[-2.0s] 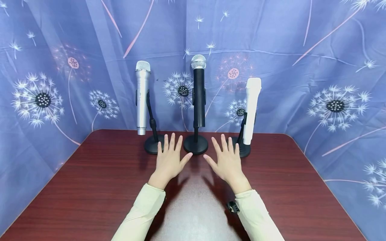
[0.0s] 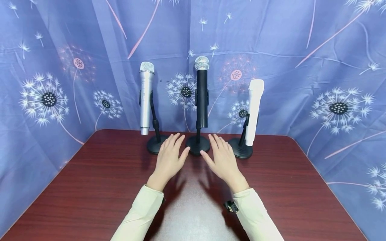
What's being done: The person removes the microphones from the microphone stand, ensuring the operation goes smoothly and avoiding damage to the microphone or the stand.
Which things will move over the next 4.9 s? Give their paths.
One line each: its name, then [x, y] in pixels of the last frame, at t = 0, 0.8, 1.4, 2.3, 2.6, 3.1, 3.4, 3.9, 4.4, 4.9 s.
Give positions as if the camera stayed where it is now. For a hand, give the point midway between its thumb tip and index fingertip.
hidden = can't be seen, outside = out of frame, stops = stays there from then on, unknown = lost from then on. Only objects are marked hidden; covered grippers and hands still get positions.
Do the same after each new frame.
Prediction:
left hand: [188, 142] [184, 141] [175, 138] [164, 139] [161, 139] [154, 138] [151, 139] [143, 139] [135, 138] [134, 140]
right hand: [207, 143] [197, 144] [189, 143] [177, 135] [173, 133] [169, 129] [165, 126] [162, 123] [158, 120] [156, 122]

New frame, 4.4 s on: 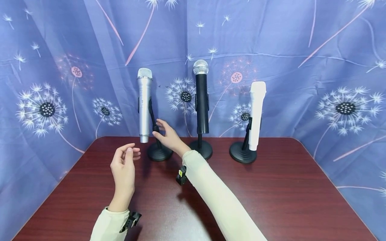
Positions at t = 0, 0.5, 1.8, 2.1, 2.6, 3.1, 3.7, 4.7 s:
silver microphone: [144, 105] [144, 106] [144, 110] [146, 112] [147, 114] [148, 120] [153, 124] [164, 131]
black microphone stand: [157, 134] [157, 135] [157, 137] [158, 139] [159, 141] [162, 145] [165, 148] [174, 153]
left hand: [134, 146] [132, 147] [126, 147] [126, 144] [130, 134] [133, 119] [144, 108] [167, 112]
right hand: [157, 126] [156, 128] [156, 133] [157, 134] [159, 135] [160, 140] [165, 143] [171, 149]

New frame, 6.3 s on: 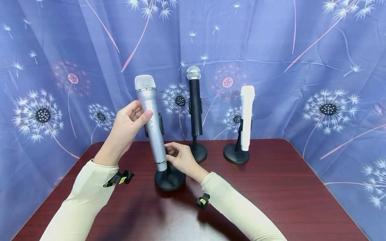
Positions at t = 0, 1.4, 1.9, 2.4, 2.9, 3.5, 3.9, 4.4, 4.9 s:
silver microphone: [153, 123] [147, 122] [145, 135] [144, 145] [145, 155] [148, 170] [152, 179] [153, 187] [154, 192]
black microphone stand: [168, 155] [170, 150] [169, 146] [167, 144] [165, 142] [164, 140] stops
left hand: [153, 105] [145, 106] [146, 121] [144, 130] [145, 140] [151, 152] [156, 161] [157, 169] [159, 175]
right hand: [165, 152] [169, 144] [169, 142] [166, 140] [164, 138] [163, 136] stops

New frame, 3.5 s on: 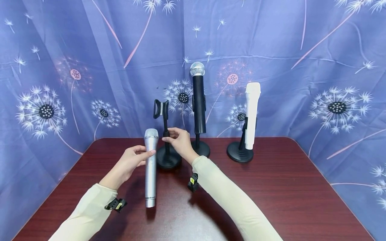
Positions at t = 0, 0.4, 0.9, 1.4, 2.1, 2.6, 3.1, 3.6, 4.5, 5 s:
silver microphone: [151, 168] [155, 177] [155, 184] [156, 190] [157, 195] [157, 198] stops
left hand: [154, 150] [158, 159] [160, 167] [162, 173] [161, 178] [162, 181] [162, 181] [163, 181] [164, 181] [159, 168]

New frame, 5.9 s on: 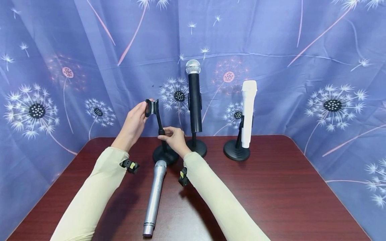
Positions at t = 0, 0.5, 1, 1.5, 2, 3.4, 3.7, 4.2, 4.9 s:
left hand: [151, 101] [156, 102] [156, 105] [157, 106] [157, 108] [159, 117] [160, 122] [161, 125] [161, 127]

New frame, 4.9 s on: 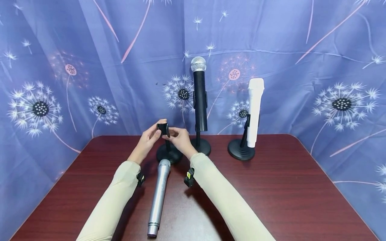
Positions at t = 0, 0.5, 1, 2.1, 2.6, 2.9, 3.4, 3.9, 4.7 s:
black microphone stand: [198, 134] [198, 134] [198, 134] [198, 134] [198, 134] [198, 134] [198, 134] [198, 136] [197, 142]
left hand: [165, 126] [165, 126] [164, 124] [163, 128] [174, 142] [176, 148] [177, 151] [179, 149] [181, 128]
right hand: [165, 133] [174, 142] [192, 146] [206, 134] [200, 135] stops

